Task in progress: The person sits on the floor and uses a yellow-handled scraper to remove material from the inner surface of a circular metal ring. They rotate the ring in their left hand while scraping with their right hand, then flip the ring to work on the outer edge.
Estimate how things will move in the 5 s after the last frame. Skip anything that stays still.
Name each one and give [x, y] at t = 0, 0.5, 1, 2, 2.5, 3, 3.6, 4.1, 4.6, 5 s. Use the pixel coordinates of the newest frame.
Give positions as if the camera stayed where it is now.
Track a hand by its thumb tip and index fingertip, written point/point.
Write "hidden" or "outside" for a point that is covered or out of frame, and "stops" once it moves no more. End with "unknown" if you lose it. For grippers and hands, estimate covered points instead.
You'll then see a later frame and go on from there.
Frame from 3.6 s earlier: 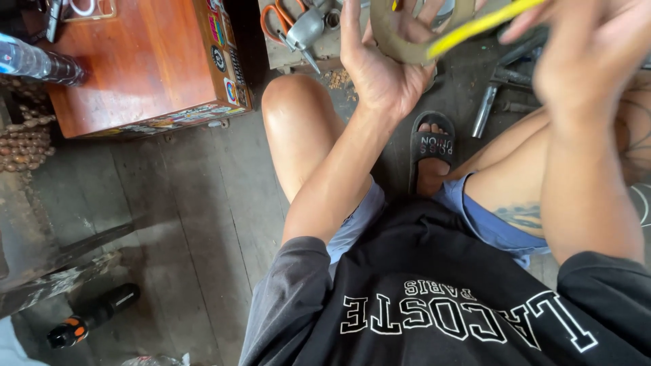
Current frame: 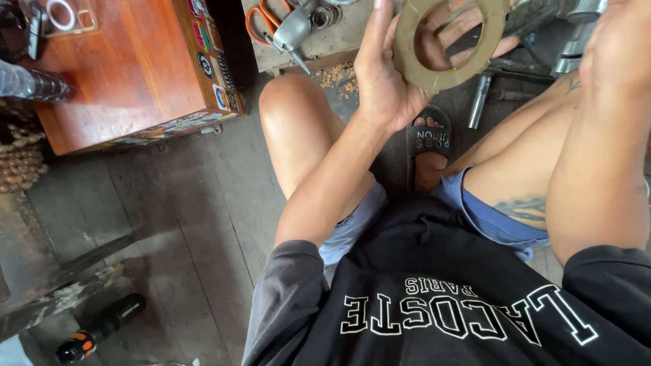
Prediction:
tan clutch plate ring: [451, 33] [417, 25] [399, 25] [423, 19] [473, 34] [442, 27] [421, 24] [412, 17] [436, 8] [440, 16]
yellow-handled wire brush: hidden hidden [481, 27] [485, 45] [537, 70] [510, 57] [472, 38] [473, 26] [493, 13] outside
left hand: outside outside/[406, 22] outside/[368, 14] outside outside [359, 0]/[430, 55] [338, 5]/outside [328, 2]/outside outside [339, 27]/outside

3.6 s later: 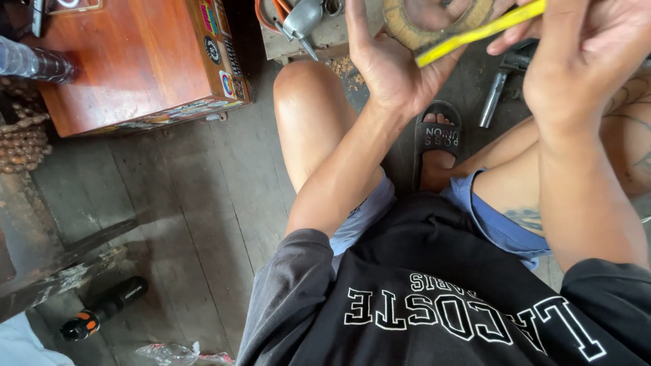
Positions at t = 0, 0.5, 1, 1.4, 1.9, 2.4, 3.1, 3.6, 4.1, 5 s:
tan clutch plate ring: [439, 10] [431, 2] outside [463, 1] [465, 11] [473, 19] [500, 34] [470, 10] [435, 13] [471, 21]
yellow-handled wire brush: [493, 27] [495, 14] [518, 0] outside outside [609, 11] [627, 50] [598, 6] [551, 24] outside
left hand: outside outside outside [352, 10]/outside [346, 46]/outside [349, 42]/outside [369, 48]/outside [354, 25]/outside [334, 35]/outside [359, 30]/[424, 3]
right hand: outside/[538, 24] outside outside outside outside/[598, 12] outside/[647, 18] outside outside outside outside

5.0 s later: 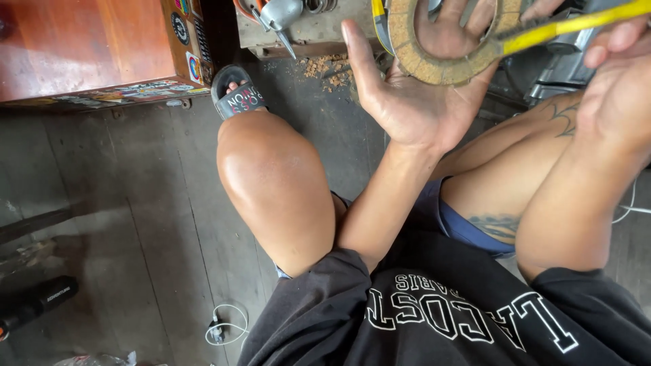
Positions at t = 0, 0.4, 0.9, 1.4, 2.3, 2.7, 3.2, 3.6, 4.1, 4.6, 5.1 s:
tan clutch plate ring: [455, 22] [441, 16] [423, 23] [413, 32] [434, 22] [457, 28] [463, 28] [457, 28] [459, 33] stops
yellow-handled wire brush: [585, 22] [545, 26] [521, 44] [505, 68] [473, 88] [467, 60] [484, 75] [492, 97] [488, 85] [492, 84] [485, 83]
left hand: [344, 18]/outside outside outside/[400, 24] [363, 3]/[402, 6] outside outside outside outside outside [422, 2]/outside [422, 2]/outside
right hand: outside/[636, 23] [650, 31]/[611, 14] [548, 71]/[560, 45] [521, 84]/[511, 45] [501, 114]/[471, 77] [504, 102]/[477, 68] [522, 118]/[498, 78] [524, 124]/[499, 83] [523, 117]/[496, 75] [526, 118]/[500, 76] [516, 115]/[491, 76]

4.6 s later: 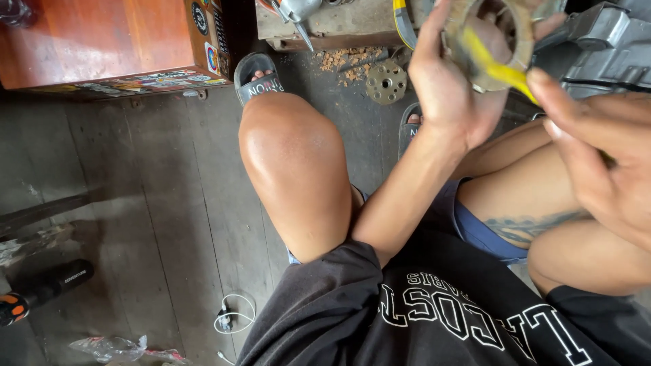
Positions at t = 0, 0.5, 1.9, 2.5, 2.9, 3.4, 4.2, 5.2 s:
tan clutch plate ring: [489, 35] [489, 35] [483, 32] [506, 47] [469, 41] [474, 43] [476, 44] [491, 45]
yellow-handled wire brush: [521, 83] [513, 83] [531, 98] [527, 90] [525, 106] [525, 107] [518, 111] [518, 56]
left hand: outside outside outside [455, 3]/outside [429, 4]/outside [431, 23]/outside [420, 39]/outside [419, 30]/outside
right hand: [555, 120]/[530, 76] [545, 117]/[520, 76] [570, 124]/[543, 85] [571, 132]/[546, 95] [567, 137]/[539, 94] [558, 141]/[539, 92] [554, 144]/[531, 100] [545, 100]/[530, 53]

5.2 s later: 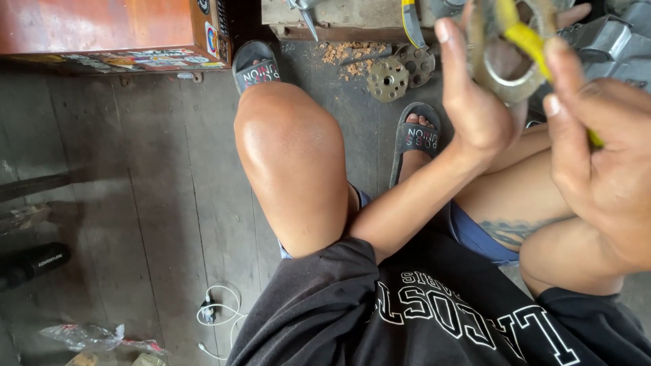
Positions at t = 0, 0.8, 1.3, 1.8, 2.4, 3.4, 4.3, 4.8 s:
tan clutch plate ring: [511, 43] [475, 27] [478, 19] [488, 9] outside outside outside [574, 11]
yellow-handled wire brush: [539, 56] [498, 56] [503, 47] [538, 23] outside outside [596, 17] outside
left hand: [438, 23]/outside outside outside outside outside outside outside outside
right hand: [562, 103]/[552, 54] [537, 73]/[518, 30] [528, 66]/[516, 24] [547, 49]/[538, 10] outside outside [599, 26]/[591, 22] outside

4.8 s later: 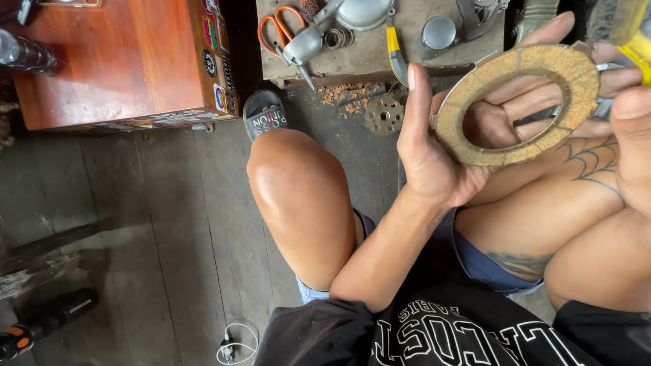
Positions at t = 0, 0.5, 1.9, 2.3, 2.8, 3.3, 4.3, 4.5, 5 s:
tan clutch plate ring: [515, 106] [472, 92] [366, 82] [360, 82] [371, 81] [383, 82] [427, 92] [417, 90] [414, 93]
yellow-handled wire brush: [637, 49] [618, 56] [462, 102] [462, 99] [464, 98] [471, 118] [471, 134] [484, 138] [492, 141]
left hand: [414, 65]/[558, 27] [399, 70]/[503, 19] [308, 85]/[353, 65] [300, 85]/[345, 63] [309, 77]/[355, 42] [316, 72]/[364, 44] [369, 67]/[434, 41] stops
right hand: [618, 68]/[621, 56] [628, 99]/[604, 111] [468, 113]/[464, 103] [465, 113]/[464, 101] [470, 113]/[465, 106] [481, 123]/[474, 110] [484, 136]/[475, 127] [492, 136]/[476, 126] [499, 139]/[485, 129]

